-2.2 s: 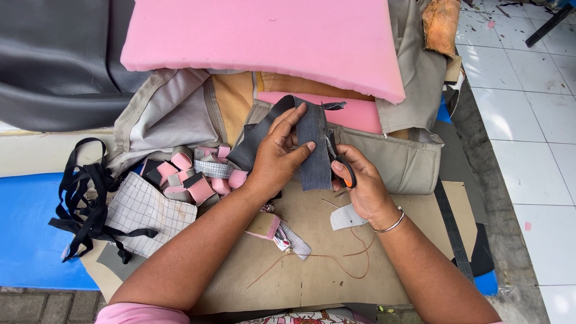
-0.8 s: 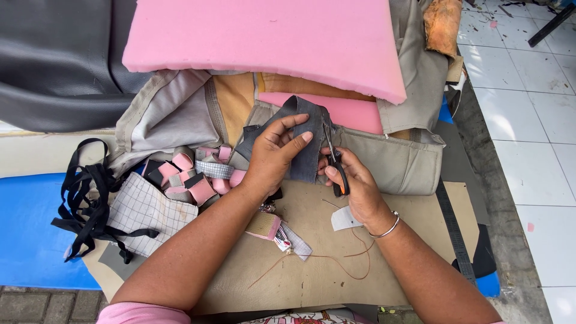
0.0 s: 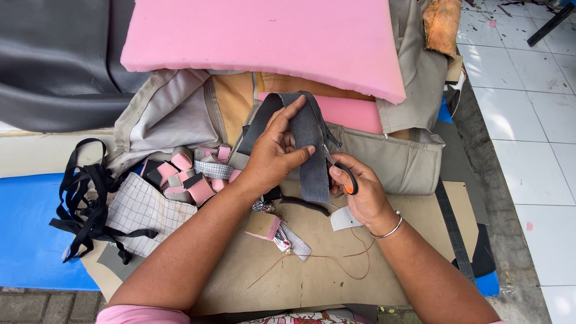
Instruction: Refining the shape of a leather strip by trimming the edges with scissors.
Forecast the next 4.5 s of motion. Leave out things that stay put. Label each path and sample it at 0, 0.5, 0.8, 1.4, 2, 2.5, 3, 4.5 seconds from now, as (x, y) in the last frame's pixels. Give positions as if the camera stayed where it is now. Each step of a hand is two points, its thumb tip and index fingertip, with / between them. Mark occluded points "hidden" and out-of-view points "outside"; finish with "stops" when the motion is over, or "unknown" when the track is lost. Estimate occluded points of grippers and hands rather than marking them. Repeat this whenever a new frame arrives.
dark grey leather strip: (305, 121) (277, 110) (277, 111) (283, 113) (291, 119) (296, 116) (292, 118) (285, 117)
black and orange scissors: (335, 167) (324, 174) (333, 174) (330, 167) (325, 164) (338, 159) (337, 166) (324, 172)
left hand: (308, 149)/(299, 101) (286, 123)/(271, 90) (279, 124)/(267, 91) (286, 129)/(277, 99) (301, 137)/(292, 105) (299, 136)/(272, 93) (302, 130)/(281, 96) (292, 123)/(278, 101)
right hand: (332, 169)/(327, 159) (323, 191)/(318, 179) (336, 189)/(325, 178) (326, 182)/(322, 168) (324, 179)/(324, 164) (343, 164)/(332, 160) (346, 167)/(327, 163) (320, 183)/(317, 173)

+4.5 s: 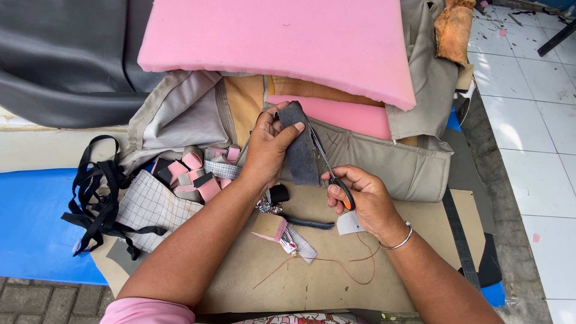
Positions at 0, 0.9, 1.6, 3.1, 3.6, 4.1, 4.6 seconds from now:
dark grey leather strip: (295, 120) (298, 132) (298, 126) (300, 105) (298, 104) (295, 109) (296, 109)
black and orange scissors: (332, 176) (328, 179) (321, 170) (324, 155) (330, 148) (323, 161) (325, 157)
left hand: (302, 126)/(289, 104) (307, 144)/(294, 116) (302, 130)/(287, 105) (306, 113)/(312, 117) (305, 110)/(310, 110) (289, 106)/(294, 110) (295, 109)/(300, 113)
right hand: (329, 187)/(325, 176) (323, 186)/(319, 181) (316, 178)/(312, 174) (316, 163)/(314, 159) (336, 149)/(321, 149) (324, 176)/(327, 159) (330, 177)/(332, 156)

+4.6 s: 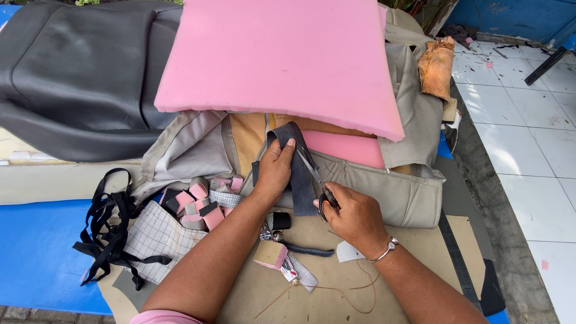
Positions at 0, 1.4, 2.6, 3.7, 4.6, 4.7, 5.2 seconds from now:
right hand: (325, 203)/(327, 184) (328, 204)/(329, 193) (329, 190)/(323, 186) (325, 194)/(320, 189) stops

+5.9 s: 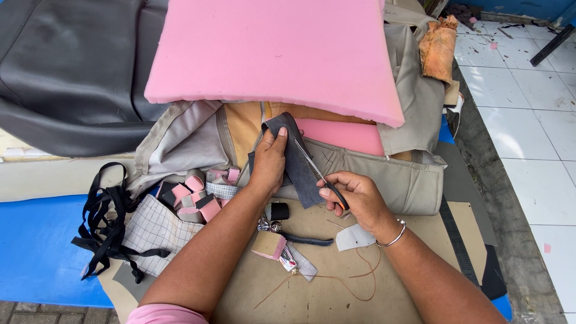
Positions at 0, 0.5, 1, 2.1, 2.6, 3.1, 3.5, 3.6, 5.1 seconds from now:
black and orange scissors: (323, 178) (329, 176) (334, 173) (332, 177) stops
left hand: (286, 127)/(293, 128) (290, 131)/(290, 128) (294, 131)/(292, 122) (292, 132)/(292, 130) (289, 131)/(291, 129) (292, 133)/(294, 130) (294, 136)/(296, 135) (295, 136)/(296, 135) (287, 131)/(289, 130)
right hand: (321, 193)/(319, 186) (326, 182)/(321, 179) (341, 172)/(327, 176) (328, 184)/(323, 179) (328, 185)/(323, 181) (326, 186)/(323, 180) (324, 185)/(322, 177) (322, 188)/(321, 177) (327, 185)/(322, 180)

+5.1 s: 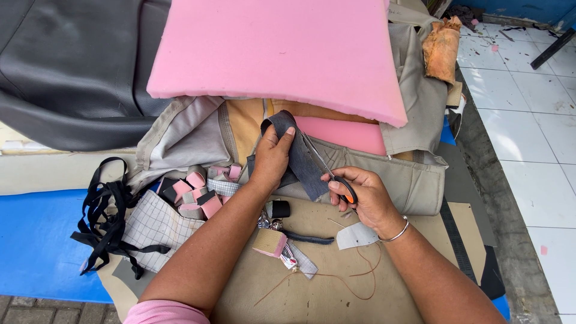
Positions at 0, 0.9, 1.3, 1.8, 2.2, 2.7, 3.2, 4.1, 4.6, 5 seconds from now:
dark grey leather strip: (290, 125) (291, 125) (291, 125) (290, 126) (305, 137) (290, 123) stops
left hand: (289, 129)/(291, 128) (292, 131)/(295, 132) (293, 131)/(296, 133) (292, 133)/(296, 134) (316, 150)/(316, 153) (298, 132)/(290, 116) (299, 135)/(287, 111) (305, 140)/(292, 117) stops
right hand: (329, 184)/(323, 178) (328, 183)/(323, 177) (327, 184)/(323, 178) (324, 188)/(322, 180) (338, 167)/(330, 164) (325, 187)/(323, 173) (326, 188)/(326, 178) (349, 161)/(331, 175) (345, 169)/(326, 173) (326, 187)/(328, 173)

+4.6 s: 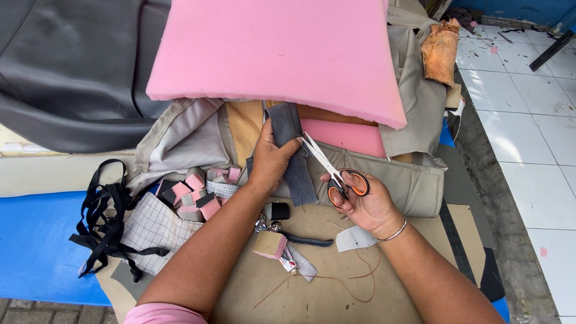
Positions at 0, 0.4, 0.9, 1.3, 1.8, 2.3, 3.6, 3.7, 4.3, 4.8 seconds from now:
dark grey leather strip: (286, 125) (289, 126) (301, 127) (302, 127) (289, 124) (292, 123) (289, 122) (288, 122) (297, 125) (301, 127)
black and orange scissors: (335, 174) (326, 173) (331, 170) (332, 172) (328, 178) (327, 181) (329, 166) (319, 172) (322, 167) (325, 166)
left hand: (301, 140)/(288, 117) (304, 143)/(291, 118) (315, 150)/(305, 128) (299, 138)/(299, 136) (290, 131)/(285, 119) (290, 127)/(283, 115) (290, 126)/(279, 113) (290, 125)/(279, 112) (304, 140)/(291, 115) (310, 142)/(294, 115)
right hand: (344, 171)/(326, 176) (325, 189)/(327, 175) (333, 185)/(334, 167) (328, 180)/(322, 174) (329, 184)/(319, 185) (326, 189)/(316, 183) (318, 183)/(323, 162) (313, 189)/(313, 173) (319, 180)/(320, 168) (318, 177)/(319, 171)

